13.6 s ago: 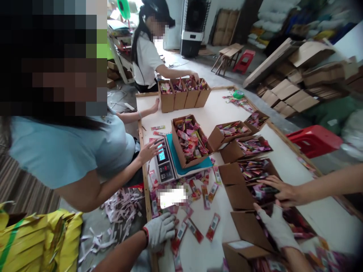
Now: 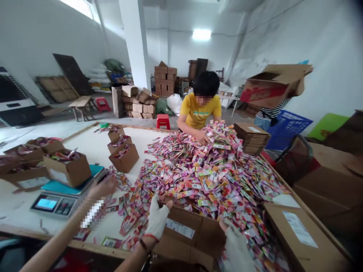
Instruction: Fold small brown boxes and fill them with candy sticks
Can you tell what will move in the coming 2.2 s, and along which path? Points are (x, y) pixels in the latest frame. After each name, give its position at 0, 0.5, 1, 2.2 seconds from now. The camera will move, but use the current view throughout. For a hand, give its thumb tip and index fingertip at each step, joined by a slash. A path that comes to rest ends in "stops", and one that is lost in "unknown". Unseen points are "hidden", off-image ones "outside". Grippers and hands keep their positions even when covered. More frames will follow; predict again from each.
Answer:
small brown folding box with white label: (190, 234) (195, 221) (176, 219) (183, 224)
left hand: (170, 199)/(164, 198) (182, 222)/(179, 198) (166, 212)/(169, 212) (178, 224)/(177, 211)
right hand: (223, 224)/(219, 220) (211, 211)/(207, 204) (204, 230)/(200, 215) (198, 229)/(197, 212)

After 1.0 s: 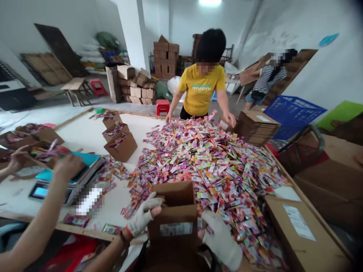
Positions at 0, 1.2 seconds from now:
small brown folding box with white label: (174, 215) (181, 221)
left hand: (163, 210)/(166, 208) (175, 221)/(175, 207)

